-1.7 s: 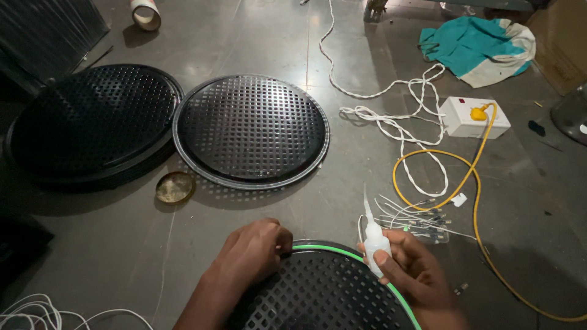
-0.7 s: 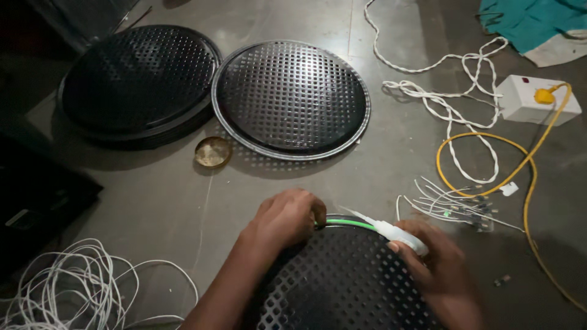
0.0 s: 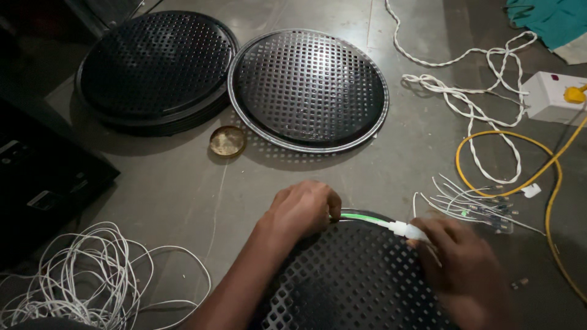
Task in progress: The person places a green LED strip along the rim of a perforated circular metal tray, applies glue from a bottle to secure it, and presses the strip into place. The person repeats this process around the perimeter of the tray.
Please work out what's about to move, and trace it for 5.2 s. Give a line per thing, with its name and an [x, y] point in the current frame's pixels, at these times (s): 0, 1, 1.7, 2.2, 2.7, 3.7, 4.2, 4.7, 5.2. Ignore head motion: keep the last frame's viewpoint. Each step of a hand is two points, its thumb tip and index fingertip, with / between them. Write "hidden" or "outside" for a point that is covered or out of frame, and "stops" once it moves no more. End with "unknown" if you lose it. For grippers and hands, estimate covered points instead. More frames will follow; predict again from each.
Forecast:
white glue bottle: [410, 232] [445, 229] [497, 242] [496, 245] [504, 248] stops
black perforated round tray: [353, 280] [360, 282] [361, 285] [361, 287] [358, 288] [350, 294] [359, 298] [361, 307] [360, 306]
green LED strip: [364, 218] [369, 219] [374, 220] [373, 220] [372, 220] [344, 209] [348, 215] [319, 220] [319, 220]
left hand: [320, 214]/[334, 215] [322, 218]/[333, 218] [319, 217]/[334, 217] [318, 216]/[334, 215] [317, 227]/[334, 216] [291, 237]/[303, 219] [317, 223]/[317, 214] [379, 224]/[388, 216] [379, 229]/[385, 218]
right hand: [412, 243]/[417, 224] [442, 242]/[443, 224] [494, 252]/[506, 240] [483, 263]/[493, 251] [424, 300]/[460, 290] [395, 270]/[421, 231] [413, 282]/[431, 242] outside outside

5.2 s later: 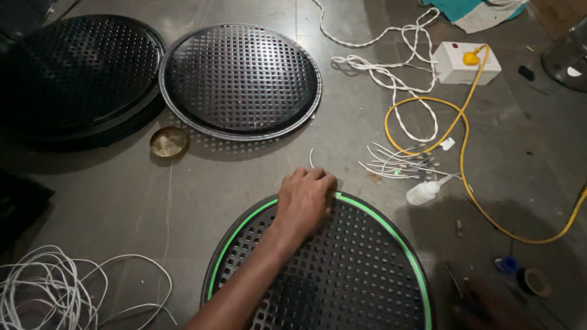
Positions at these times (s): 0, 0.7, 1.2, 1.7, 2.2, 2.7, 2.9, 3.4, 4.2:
green LED strip: [272, 203] [270, 205] [271, 204] [268, 206] [261, 213] [256, 218] [243, 231] [329, 174] [326, 176]
blue-handled wire cutters: [458, 286] [451, 269] [449, 270] [384, 221] [338, 196] [335, 193] stops
left hand: [327, 200]/[331, 189] [330, 196]/[328, 191] [332, 199]/[328, 191] [333, 188]/[327, 182] [331, 174]/[325, 178] [330, 174]/[324, 177] [327, 173]/[321, 176] [325, 176]/[319, 179] [323, 180]/[318, 185]
right hand: [453, 298]/[462, 284] [444, 287]/[453, 275] [440, 283]/[444, 278] [376, 230]/[382, 223] [345, 210]/[353, 208] [342, 206]/[350, 201] [341, 208]/[342, 187] [332, 202]/[337, 194] [332, 204]/[338, 203]

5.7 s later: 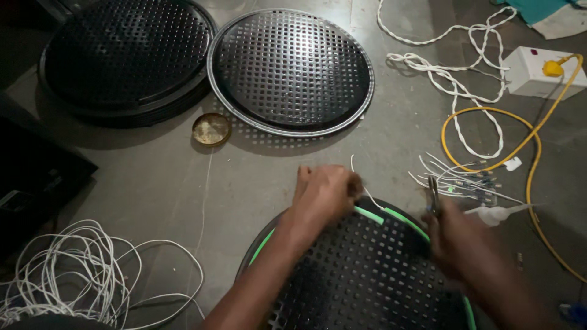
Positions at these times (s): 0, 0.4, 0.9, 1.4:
green LED strip: [364, 213] [369, 215] [368, 205] [358, 203]
blue-handled wire cutters: [435, 202] [478, 276] [475, 277] [471, 278]
left hand: [354, 197]/[359, 193] [355, 208]/[348, 201] [349, 198]/[349, 198] [337, 198]/[343, 195]
right hand: [428, 223]/[434, 213] [481, 281]/[493, 287] [418, 233]/[422, 226] [391, 214]/[375, 203]

